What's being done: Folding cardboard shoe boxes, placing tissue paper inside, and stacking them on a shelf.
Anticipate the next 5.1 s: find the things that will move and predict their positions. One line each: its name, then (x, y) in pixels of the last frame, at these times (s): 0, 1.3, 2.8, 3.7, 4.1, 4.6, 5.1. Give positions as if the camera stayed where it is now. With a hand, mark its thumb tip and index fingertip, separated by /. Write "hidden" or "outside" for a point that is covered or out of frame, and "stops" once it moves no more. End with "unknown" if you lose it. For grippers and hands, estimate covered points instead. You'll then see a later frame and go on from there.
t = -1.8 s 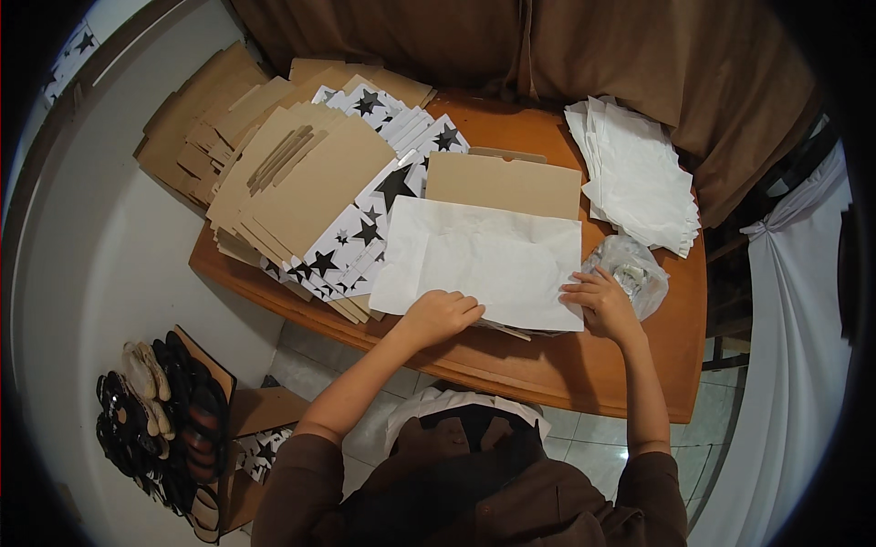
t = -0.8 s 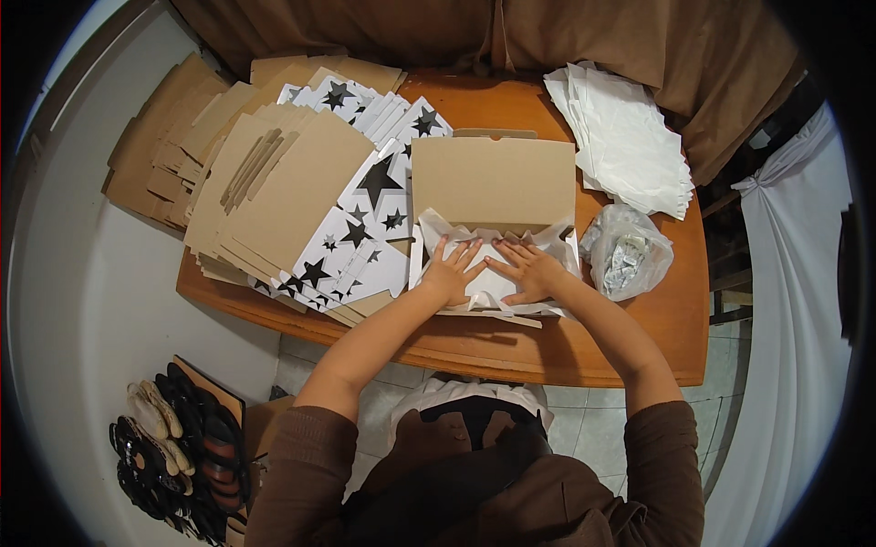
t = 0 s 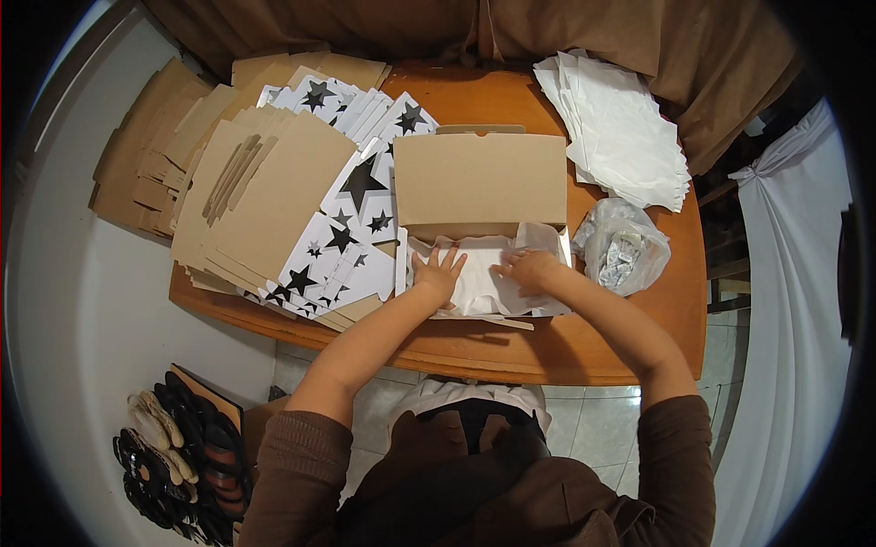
white tissue paper sheet: (480, 278) (458, 275) (481, 276) (485, 284) (482, 274) stops
left hand: (449, 312)/(465, 256) (384, 268)/(384, 258) (406, 315)/(416, 309) (405, 297)/(395, 299) (412, 293)/(396, 309) (435, 291)/(416, 277) (568, 324)/(564, 304)
right hand: (513, 298)/(490, 267) (475, 284)/(473, 280) (559, 320)/(548, 306) (438, 275)/(424, 265) (407, 240)/(412, 241) (523, 262)/(503, 260) (579, 294)/(565, 286)

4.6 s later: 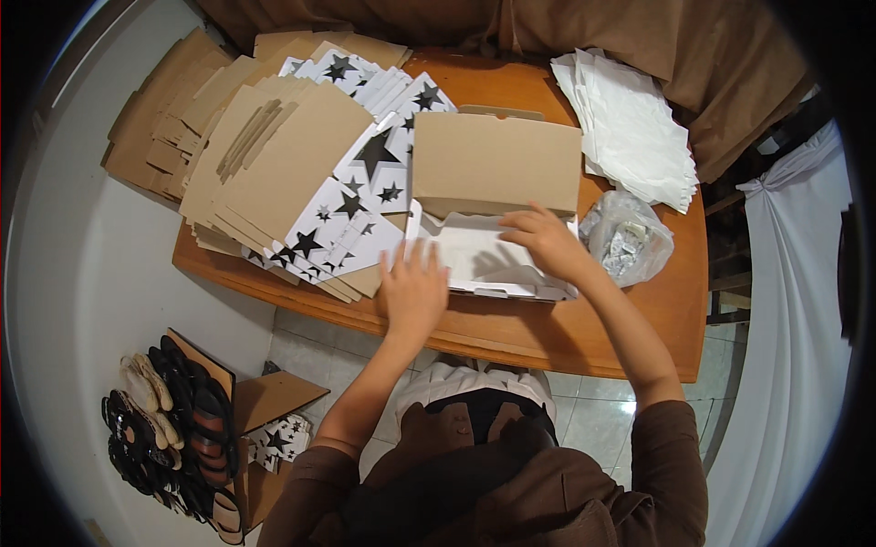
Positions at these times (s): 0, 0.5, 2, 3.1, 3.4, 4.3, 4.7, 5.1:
star-patterned shoe box: (495, 219) (489, 224) (492, 218) (488, 218) (502, 216) (496, 224) (499, 244) (497, 244)
small silica gel packet: hidden hidden hidden (498, 259) (512, 263) (551, 273) hidden hidden
left hand: (436, 263)/(419, 249) (567, 309)/(563, 288) (594, 269)/(592, 257) (441, 269)/(441, 252) (445, 248)/(447, 233) (446, 167)/(445, 130) (431, 252)/(449, 240) (439, 262)/(465, 251)
right hand: (526, 242)/(506, 238) (579, 279)/(565, 270) (620, 232)/(619, 231) (506, 262)/(505, 254) (525, 236)/(525, 218) (551, 183)/(555, 168) (525, 290)/(515, 262) (526, 290)/(508, 267)

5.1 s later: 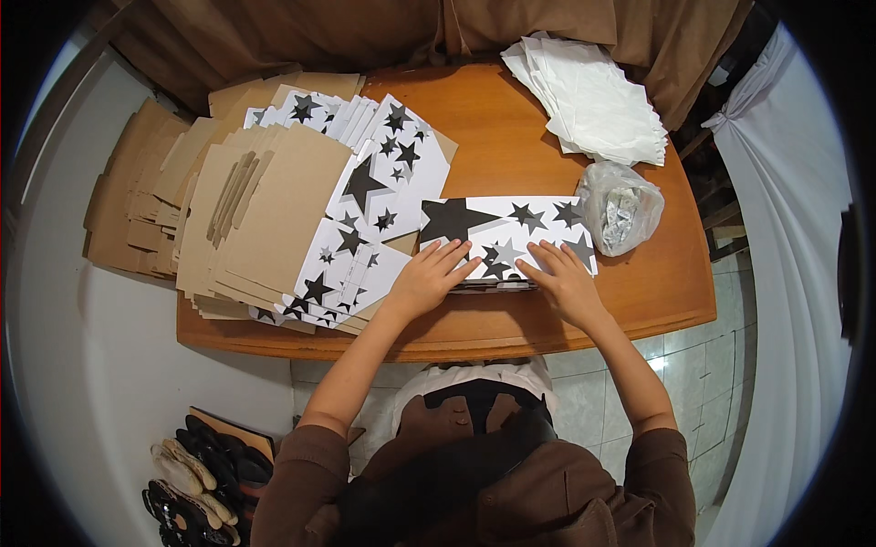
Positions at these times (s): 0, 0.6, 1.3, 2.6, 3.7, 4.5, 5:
star-patterned shoe box: (505, 242) (505, 241) (506, 241) (505, 242) (527, 231) (572, 229) (571, 203)
left hand: (453, 274)/(477, 257) (474, 293)/(483, 274) (486, 304)/(498, 290) (520, 291)/(506, 269) (479, 307)/(479, 275) (531, 294)/(522, 246) (525, 272)/(569, 213)
right hand: (543, 279)/(521, 261) (545, 292)/(541, 272) (526, 303)/(519, 289) (552, 230)/(551, 210) (582, 282)/(592, 259) (590, 289)/(617, 228) (607, 229)/(599, 201)

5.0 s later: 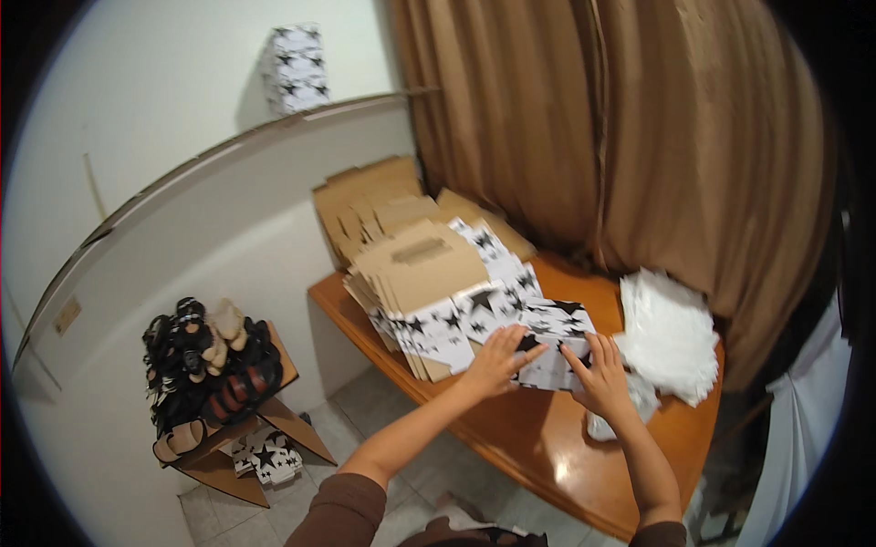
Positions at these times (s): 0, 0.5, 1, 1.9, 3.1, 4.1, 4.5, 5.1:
star-patterned shoe box: (552, 343) (413, 207) (258, 97) (261, 116) (227, 130) stops
left hand: (515, 383)/(546, 345) (386, 259)/(401, 206) (226, 142)/(231, 92) (255, 138)/(241, 108) (294, 118)/(281, 102) (310, 107)/(294, 87) (312, 112)/(298, 88) (305, 107)/(291, 105)
right hand: (579, 386)/(566, 347) (457, 242)/(425, 204) (291, 115)/(252, 88) (276, 134)/(267, 103) (327, 93)/(340, 80) (327, 93)/(333, 94) (334, 86)/(335, 90) (331, 81)/(337, 82)

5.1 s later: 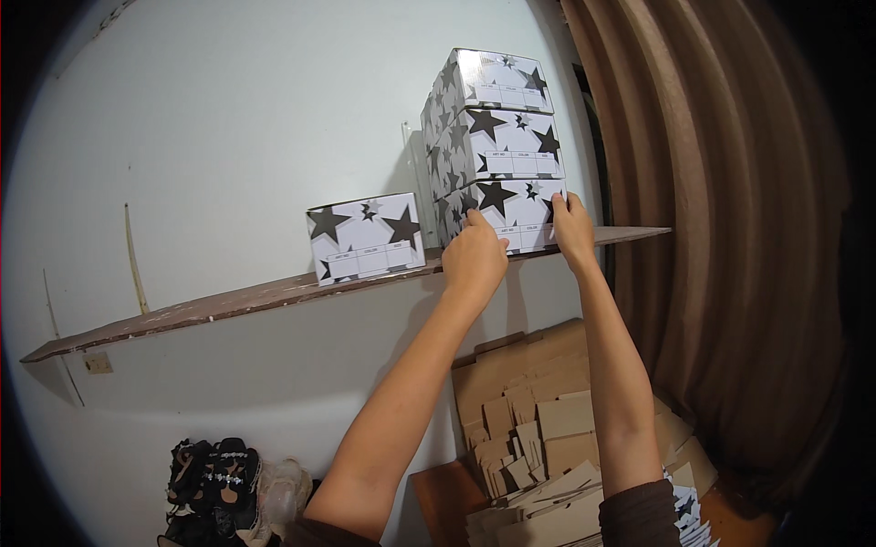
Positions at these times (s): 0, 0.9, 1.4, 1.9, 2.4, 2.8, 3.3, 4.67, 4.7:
star-patterned shoe box: (365, 239) (365, 239) (365, 239) (365, 239) (365, 239) (336, 240) (352, 238) (451, 218) (451, 216)
left hand: (503, 241)/(474, 226) (514, 228)/(484, 212) (522, 223)/(496, 189) (528, 229)/(503, 211) (515, 232)/(500, 210) (315, 249)/(276, 243) (334, 239)/(310, 251) (421, 242)/(418, 231) (421, 241)/(418, 231)
right hand: (557, 193)/(559, 195) (552, 209)/(571, 185) (530, 229)/(543, 207) (536, 226)/(543, 210) (534, 228)/(540, 212) (420, 249)/(436, 227) (389, 235)/(412, 242) (497, 226)/(503, 208) (497, 226)/(503, 208)

